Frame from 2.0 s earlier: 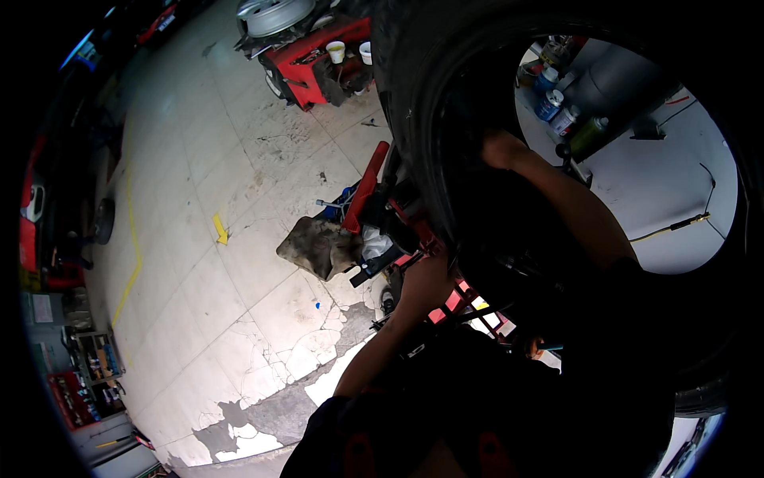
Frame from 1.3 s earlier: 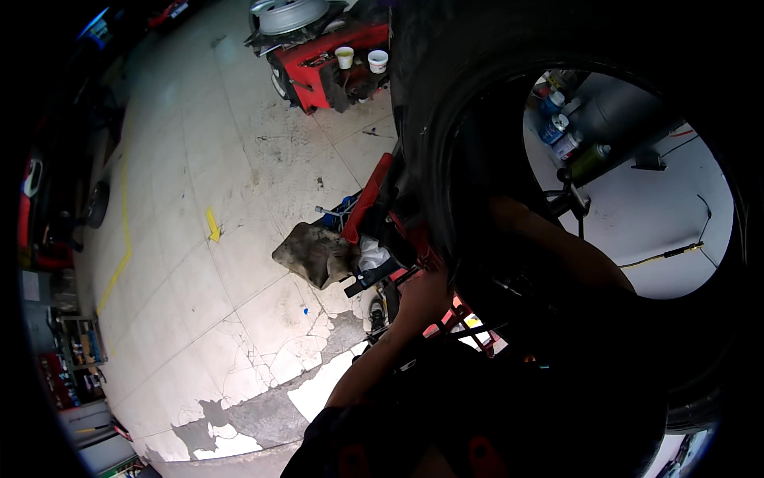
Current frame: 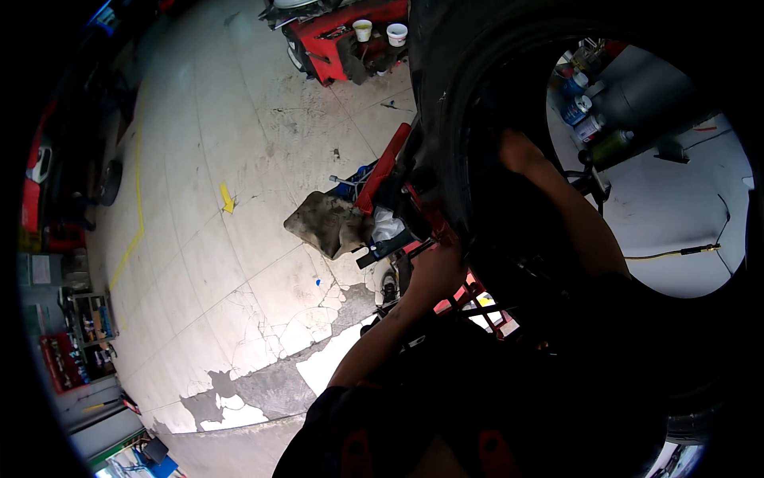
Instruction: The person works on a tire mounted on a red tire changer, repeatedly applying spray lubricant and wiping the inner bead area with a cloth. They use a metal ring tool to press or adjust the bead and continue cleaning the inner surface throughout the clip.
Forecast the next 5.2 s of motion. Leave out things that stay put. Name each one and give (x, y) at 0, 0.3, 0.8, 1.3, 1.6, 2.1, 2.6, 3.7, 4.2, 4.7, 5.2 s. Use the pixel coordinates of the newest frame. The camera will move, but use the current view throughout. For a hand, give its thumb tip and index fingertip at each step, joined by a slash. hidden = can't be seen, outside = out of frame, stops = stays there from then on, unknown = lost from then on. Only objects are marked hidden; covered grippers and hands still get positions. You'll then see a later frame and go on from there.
metal ring scraper tool: hidden hidden hidden hidden hidden hidden hidden (567, 262) (604, 313) (573, 284) (550, 270)
left hand: (465, 259)/(456, 247) (464, 260)/(456, 247) (465, 256)/(457, 249) (463, 256)/(456, 249) (465, 257)/(459, 245) (464, 260)/(456, 251) (462, 253)/(455, 241) (455, 253)/(449, 236) (457, 249)/(452, 241) (408, 268)/(414, 259) (390, 230)/(387, 221)
right hand: (501, 148)/(498, 136) (506, 155)/(502, 146) (503, 148)/(499, 139) (500, 158)/(498, 152) (511, 187)/(505, 178) (498, 170)/(497, 162) (496, 171)/(491, 163) (589, 245)/(557, 269) (618, 303)/(593, 340) (589, 285)/(558, 289) (563, 265)/(533, 274)

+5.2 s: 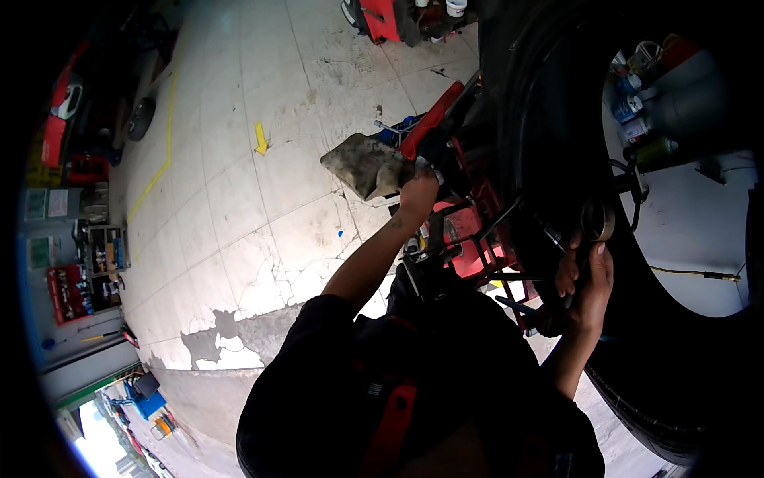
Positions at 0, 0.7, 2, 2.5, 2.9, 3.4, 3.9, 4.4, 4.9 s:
metal ring scraper tool: (591, 241) (547, 254) (503, 333) (496, 333) (491, 339) (479, 346) (485, 340) (495, 334) (517, 345)
small white cloth: (425, 168) (510, 205) (561, 143) (546, 142) (533, 139) (524, 139) (535, 135) (535, 134) hidden
left hand: (427, 184)/(425, 175) (494, 218)/(498, 197) (563, 132)/(566, 137) (537, 135)/(538, 139) (522, 131)/(522, 134) (511, 135)/(519, 134) (532, 132)/(535, 127) (532, 123)/(530, 123) (521, 131)/(522, 131)
right hand: (605, 238)/(573, 244) (573, 243)/(543, 277) (510, 338)/(494, 332) (504, 342)/(483, 343) (499, 349)/(477, 348) (487, 357)/(465, 355) (491, 352)/(469, 351) (503, 344)/(480, 348) (523, 352)/(498, 359)

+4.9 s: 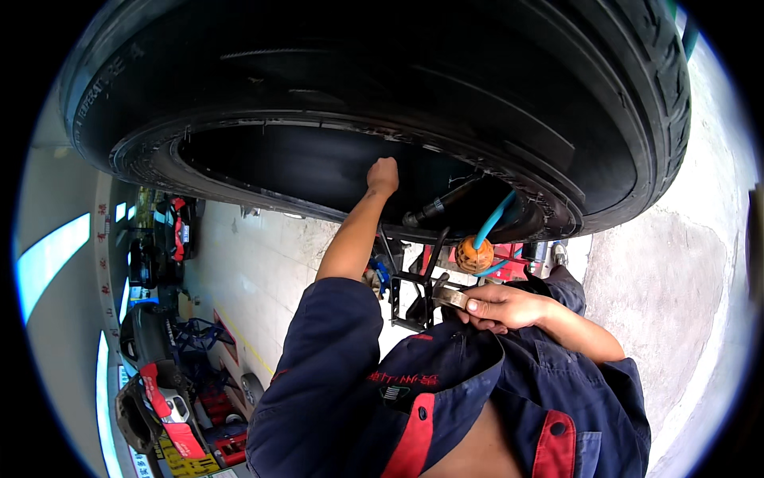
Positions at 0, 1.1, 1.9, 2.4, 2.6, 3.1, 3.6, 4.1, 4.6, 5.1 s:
metal ring scraper tool: (462, 302) hidden (449, 303) (443, 306) (439, 299) (362, 250) (390, 93) (382, 85) (360, 193) hidden
small white cloth: hidden hidden (365, 215) (307, 286) (312, 267) (389, 272) (369, 276) stops
left hand: (392, 172)/(393, 171) (399, 159)/(398, 150) (358, 224)/(366, 193) (315, 299)/(309, 256) (320, 280)/(317, 262) (393, 269)/(389, 264) (400, 287)/(403, 290) (402, 286)/(399, 284) (409, 284)/(401, 283) (396, 284)/(399, 287)

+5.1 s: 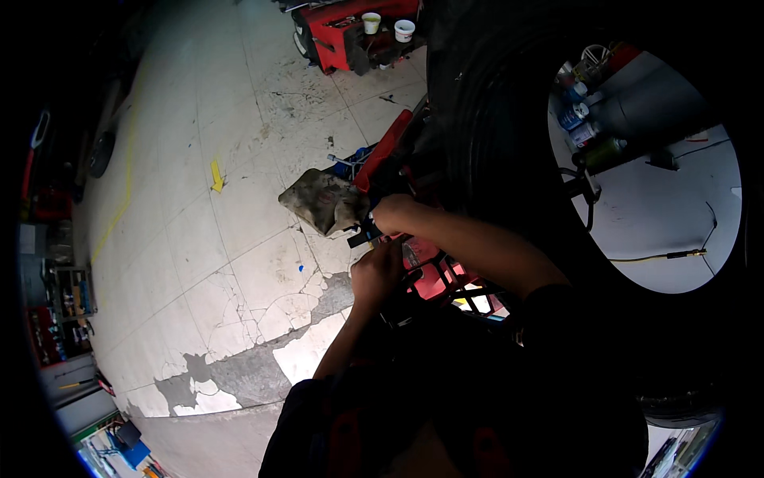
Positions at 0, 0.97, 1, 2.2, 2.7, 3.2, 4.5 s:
white-labelled metal can: (584, 134) (584, 134) (584, 134) (584, 134) (579, 151) (622, 161) (360, 387)
metal cap with brush: (594, 127) (594, 127) (594, 127) hidden hidden (636, 154) hidden
left hand: (392, 251)/(389, 255) (382, 255)/(382, 258) (383, 254)/(382, 258) (387, 256)/(384, 263) (398, 247)/(391, 253) (392, 247)/(389, 242) (363, 348)/(376, 300)
right hand: (390, 229)/(384, 224) (463, 158)/(480, 128) (461, 158)/(479, 128) (584, 121)/(584, 125) (584, 132)/(590, 128) (602, 134)/(614, 133) (378, 392)/(386, 365)

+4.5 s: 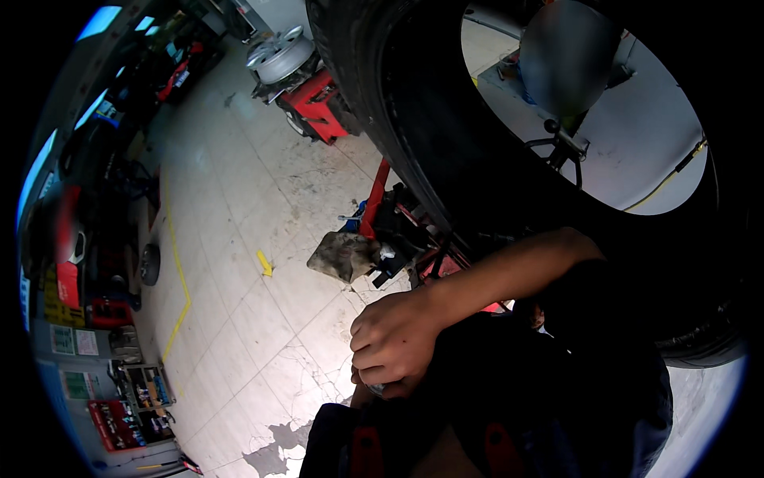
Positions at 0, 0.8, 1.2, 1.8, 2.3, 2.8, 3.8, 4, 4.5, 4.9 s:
white-labelled metal can: (376, 387) (374, 294) (366, 282) (348, 279) (343, 282) (340, 282) (358, 286) (377, 267) (401, 263) (396, 266)
metal cap with brush: hidden (367, 275) (375, 259) (376, 262) (373, 227) (382, 267) (404, 185) (486, 90) (487, 140) (468, 148)
left hand: (376, 354)/(385, 314) (398, 306)/(365, 277) (391, 287)/(351, 263) (377, 277)/(336, 262) (373, 281)/(331, 265) (374, 278)/(333, 264) (403, 283)/(364, 262) (406, 271)/(371, 251) (421, 266)/(388, 248) (419, 266)/(385, 250)
right hand: (381, 384)/(382, 360) (380, 291)/(364, 278) (376, 278)/(354, 259) (377, 286)/(346, 276) (364, 250)/(353, 225) (385, 289)/(367, 290) (368, 157)/(380, 210) (473, 62)/(456, 83) (489, 133)/(487, 135) (472, 145)/(474, 144)

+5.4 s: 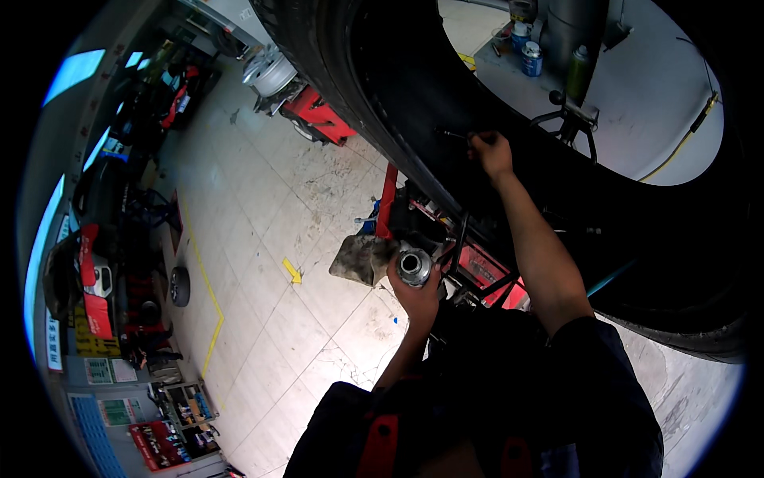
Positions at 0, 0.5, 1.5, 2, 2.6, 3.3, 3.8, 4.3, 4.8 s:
right hand: (470, 136)/(475, 139) (479, 134)/(490, 134) (471, 135)/(483, 135) (478, 134)/(491, 135) (462, 136)/(469, 141) (473, 144)/(486, 138) stops

